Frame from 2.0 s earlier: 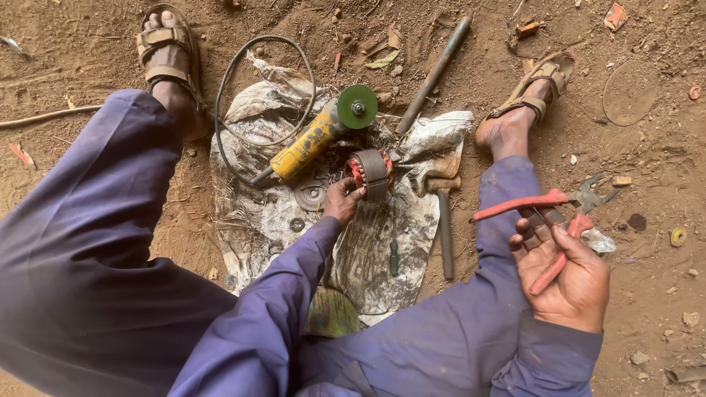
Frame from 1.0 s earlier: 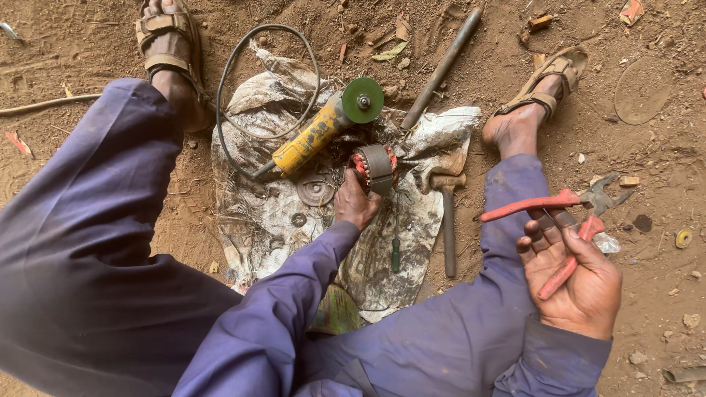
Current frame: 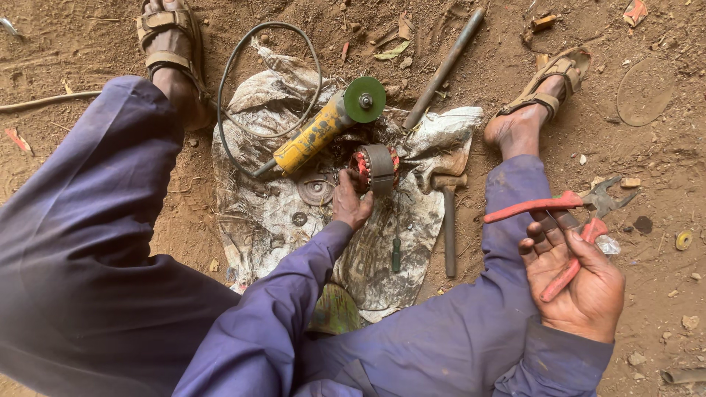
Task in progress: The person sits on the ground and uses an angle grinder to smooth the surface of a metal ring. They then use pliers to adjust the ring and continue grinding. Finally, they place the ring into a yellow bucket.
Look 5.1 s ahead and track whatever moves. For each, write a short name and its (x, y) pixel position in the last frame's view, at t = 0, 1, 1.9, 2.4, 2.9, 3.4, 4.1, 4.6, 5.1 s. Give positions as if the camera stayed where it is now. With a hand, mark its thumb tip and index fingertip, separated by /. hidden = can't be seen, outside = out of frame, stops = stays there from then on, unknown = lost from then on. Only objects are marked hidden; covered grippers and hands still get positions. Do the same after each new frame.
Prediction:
red-handled pliers: (575, 219) (659, 256) hidden hidden (507, 344) (480, 306) (457, 273) stops
metal stator ring with red windings: (375, 169) (383, 163) (383, 163) (383, 163) (383, 163) (383, 163) (383, 163) (387, 152) (407, 157)
yellow angle grinder with green disc: (323, 129) (343, 120) (342, 203) (348, 247) (400, 215) (490, 214) (514, 186) (491, 200) (492, 215)
left hand: (371, 188)/(359, 172) (302, 146)/(307, 116) (359, 203)/(358, 196) (364, 243)/(379, 239) (410, 237)/(389, 210) (448, 273)/(444, 221) (315, 242)/(312, 240) (404, 149)/(391, 143) (406, 149)/(408, 146)
right hand: (578, 233)/(554, 206) (679, 219)/(693, 189) (507, 119)/(509, 89) (445, 270)/(445, 230) (556, 343)/(537, 301) (475, 211)/(466, 194) (491, 193)/(500, 182) (471, 214)/(488, 204) (472, 232)/(485, 212)

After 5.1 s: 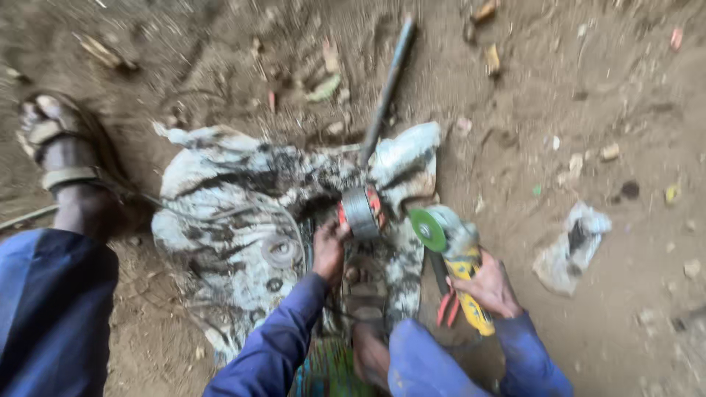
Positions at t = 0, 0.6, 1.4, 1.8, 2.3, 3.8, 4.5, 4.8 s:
yellow angle grinder with green disc: (463, 265) (448, 269) (443, 256) (442, 256) (440, 258) (436, 255) (435, 250) (446, 247)
left hand: (353, 214)/(356, 206) (364, 219)/(362, 222) (367, 218)/(364, 220) (365, 219)/(364, 220) (364, 217)/(361, 216) (364, 214)/(363, 216) (364, 215)/(362, 208) (356, 213)/(352, 205)
right hand: (448, 281)/(457, 252) (437, 283)/(446, 259) (430, 271)/(441, 249) (429, 269)/(441, 248) (425, 271)/(436, 250) (424, 265)/(432, 248) (422, 260)/(432, 243) (432, 259)/(444, 242)

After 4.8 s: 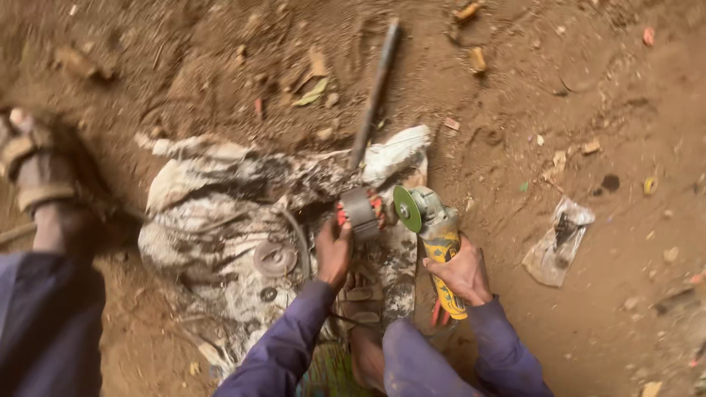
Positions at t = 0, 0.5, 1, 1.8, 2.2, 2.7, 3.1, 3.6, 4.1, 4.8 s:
yellow angle grinder with green disc: (441, 248) (443, 266) (439, 266) (442, 255) (440, 251) (436, 247) (436, 249) (435, 249) (435, 250) (435, 256)
left hand: (351, 218)/(347, 210) (346, 213)/(352, 213) (342, 208)/(353, 207) (354, 211)/(355, 212) (356, 210)/(359, 219) (357, 211)/(361, 214) (358, 210)/(360, 212) (357, 208)/(352, 205) (357, 207)/(354, 206) (358, 207)/(359, 205)
right hand: (428, 261)/(439, 243) (431, 280)/(445, 260) (427, 279)/(440, 258) (431, 270)/(445, 248) (429, 266)/(442, 244) (424, 262)/(437, 239) (424, 266)/(439, 247) (422, 265)/(438, 246) (420, 267)/(434, 248) (421, 271)/(435, 254)

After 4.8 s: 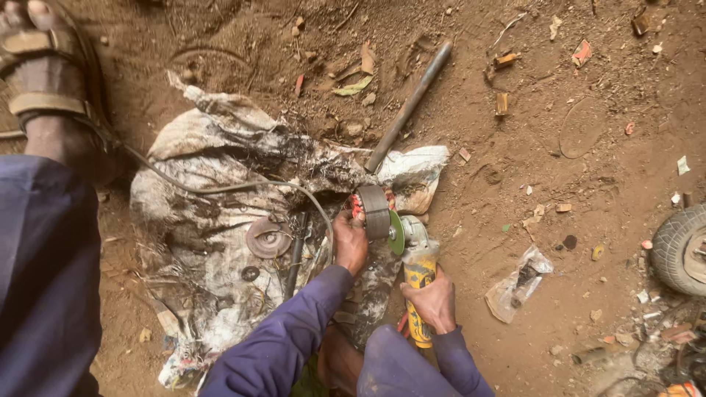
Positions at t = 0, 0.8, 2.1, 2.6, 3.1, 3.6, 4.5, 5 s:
left hand: (361, 209)/(360, 207) (364, 216)/(353, 209) (359, 220)/(353, 212) (360, 216)/(354, 209) (359, 219)/(352, 208) (365, 229)/(357, 213) (357, 217)/(359, 221) (357, 217)/(353, 232)

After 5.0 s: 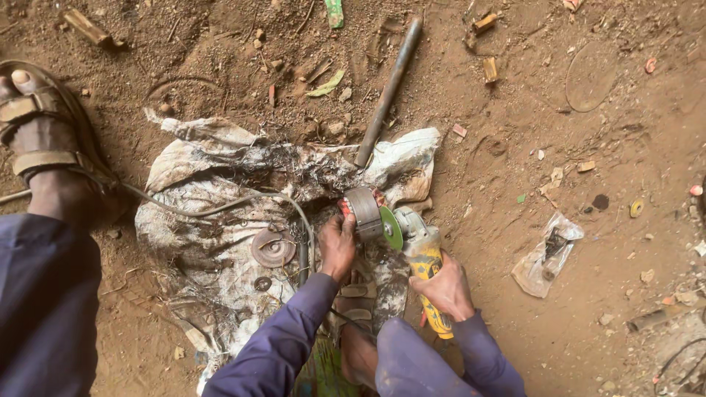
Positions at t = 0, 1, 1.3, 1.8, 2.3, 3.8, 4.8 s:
yellow angle grinder with green disc: (425, 264) (422, 268) (422, 270) (443, 263) (434, 265) (423, 260) (438, 260)
left hand: (354, 210)/(353, 226) (351, 211)/(355, 219) (351, 204)/(355, 213) (348, 209)/(344, 210) (343, 200)/(352, 205) (350, 202)/(351, 210) (360, 226)/(358, 215)
right hand: (413, 279)/(423, 259) (409, 284)/(422, 268) (409, 282)/(422, 267) (429, 275)/(445, 259) (422, 278)/(436, 256) (410, 274)/(424, 255) (425, 271)/(438, 252)

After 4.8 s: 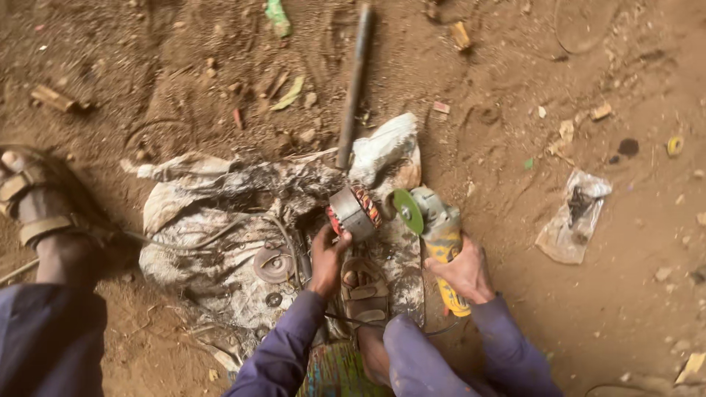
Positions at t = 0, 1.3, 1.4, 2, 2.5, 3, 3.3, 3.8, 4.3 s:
metal stator ring with red windings: (353, 213) (341, 198) (341, 197) (343, 198) (346, 198) (347, 199) (348, 199) (345, 199) (332, 193)
yellow angle grinder with green disc: (442, 246) (425, 246) (423, 245) (422, 243) (421, 244) (420, 245) (421, 248) (436, 246) (444, 243)
left hand: (350, 227)/(349, 216) (326, 202)/(329, 199) (326, 202)/(330, 200) (325, 201)/(336, 204) (325, 201)/(337, 205) (326, 200)/(336, 205) (327, 200)/(337, 205) (347, 221)/(334, 205) (306, 188)/(314, 184)
right hand: (430, 260)/(441, 237) (416, 260)/(428, 236) (414, 259)/(426, 234) (410, 255)/(421, 234) (409, 257)/(420, 239) (408, 261)/(420, 243) (409, 266)/(420, 246) (421, 261)/(431, 242) (428, 259)/(440, 238)

